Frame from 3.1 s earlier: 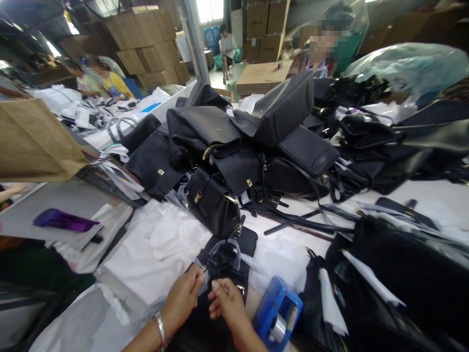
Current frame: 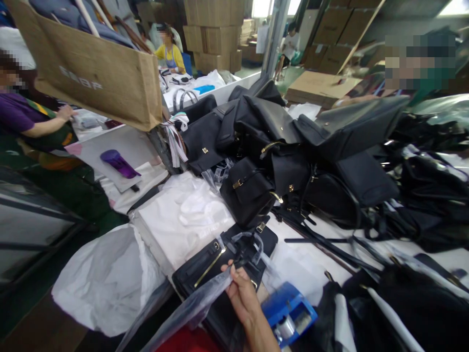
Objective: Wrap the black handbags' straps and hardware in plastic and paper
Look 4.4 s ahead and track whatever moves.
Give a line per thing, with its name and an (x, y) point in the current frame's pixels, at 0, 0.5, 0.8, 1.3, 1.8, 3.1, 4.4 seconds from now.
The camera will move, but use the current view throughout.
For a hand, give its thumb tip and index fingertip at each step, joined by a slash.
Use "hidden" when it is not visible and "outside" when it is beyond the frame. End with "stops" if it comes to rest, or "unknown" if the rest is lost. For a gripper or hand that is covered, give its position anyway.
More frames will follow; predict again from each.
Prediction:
black backpack with gold zipper: (220, 286) (223, 282) (221, 282) (222, 287) (221, 274) (227, 271) (236, 272)
clear plastic strap sleeve: (192, 308) (190, 316) (189, 310) (204, 303) (207, 289) (220, 285) (211, 271)

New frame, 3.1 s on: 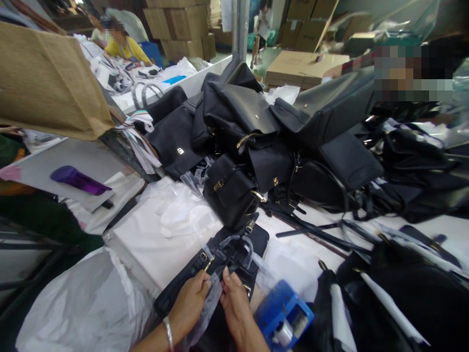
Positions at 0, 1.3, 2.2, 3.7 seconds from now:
black backpack with gold zipper: (213, 288) (223, 287) (220, 287) (229, 286)
clear plastic strap sleeve: (205, 308) (194, 292) (197, 288) (213, 292)
left hand: (210, 280)/(210, 289) (221, 256)/(216, 264) (232, 246)/(232, 256) (235, 263)/(230, 277)
right hand: (226, 270)/(222, 270) (234, 254)/(223, 248) (235, 248)/(230, 241) (249, 270)/(236, 259)

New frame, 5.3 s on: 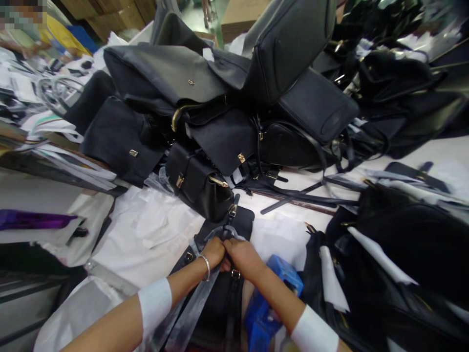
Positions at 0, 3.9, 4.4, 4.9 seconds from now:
clear plastic strap sleeve: (172, 318) (231, 231) stops
left hand: (230, 242)/(233, 253) (82, 301)/(86, 301) (131, 279)/(141, 274) (187, 312)/(195, 294)
right hand: (229, 250)/(226, 250) (247, 258)/(252, 243) (282, 266)/(283, 256) (291, 240)/(285, 228)

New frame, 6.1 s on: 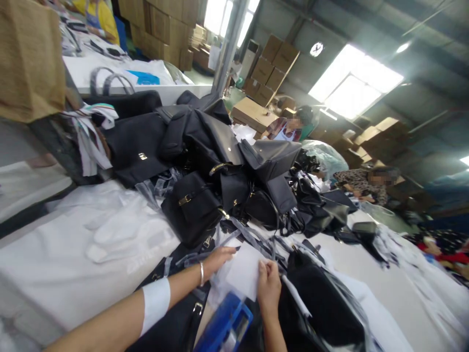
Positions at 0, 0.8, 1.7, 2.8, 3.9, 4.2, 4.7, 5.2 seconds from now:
black backpack with gold zipper: (174, 308) (155, 325) (141, 317) (144, 327) (143, 331) (148, 334) (147, 332) (151, 330)
small white wrapping paper sheet: (244, 271) (102, 286) (133, 269) (133, 298) (135, 302) (136, 304) (135, 309) (157, 284)
left hand: (237, 255)/(241, 251) (100, 279)/(116, 269) (119, 274)/(137, 271) (121, 298)/(147, 276) (126, 296)/(144, 301) (137, 290)/(155, 286) (143, 287)/(148, 302) (150, 290)/(160, 292)
right hand: (262, 261)/(263, 263) (137, 294)/(153, 278) (132, 276)/(144, 266) (153, 278)/(157, 271) (153, 283)/(158, 277) (158, 282)/(162, 273) (150, 289)/(149, 288) (161, 281)/(159, 295)

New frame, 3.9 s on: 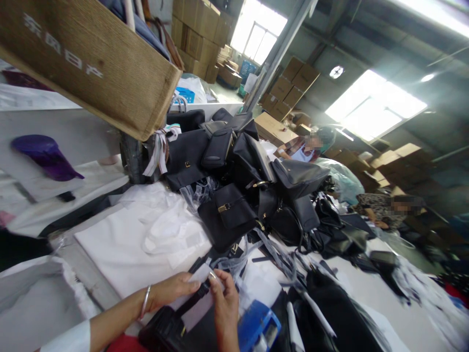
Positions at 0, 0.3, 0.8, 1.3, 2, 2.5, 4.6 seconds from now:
black backpack with gold zipper: (194, 321) (199, 325) (196, 324) (197, 323) (204, 324) (210, 339) (216, 340)
small white wrapping paper sheet: (198, 293) (199, 295) (197, 299) (210, 281) (211, 290) (221, 299) (210, 306)
left hand: (204, 285)/(210, 293) (209, 282)/(217, 282) (211, 280)/(212, 294) (215, 284)/(218, 288) (216, 291)/(215, 295) (205, 308)/(225, 301) (222, 304)/(214, 310)
right hand: (215, 279)/(214, 275) (220, 278)/(218, 272) (214, 283)/(208, 283) (218, 279)/(215, 291) (221, 288)/(216, 294) (228, 302)/(225, 303) outside

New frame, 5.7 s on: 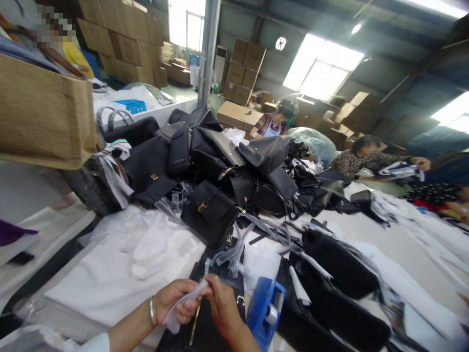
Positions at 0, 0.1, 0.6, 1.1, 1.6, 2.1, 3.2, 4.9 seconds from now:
black backpack with gold zipper: (205, 318) (206, 320) (211, 321) (203, 338) (202, 336) (219, 325) (233, 297) (221, 312)
small white wrapping paper sheet: (185, 301) (184, 302) (193, 305) (197, 311) (196, 303) (198, 304) (216, 289) (203, 294)
left hand: (199, 289)/(203, 295) (199, 292)/(201, 299) (207, 290)/(209, 299) (207, 296)/(206, 310) (197, 295)/(202, 306) (206, 303)/(206, 307) (282, 320)/(274, 300) (224, 299)/(219, 303)
right hand: (206, 289)/(202, 281) (206, 291)/(200, 284) (217, 279)/(215, 275) (211, 275)/(213, 286) (201, 304)/(199, 298) (193, 327)/(201, 302) outside outside

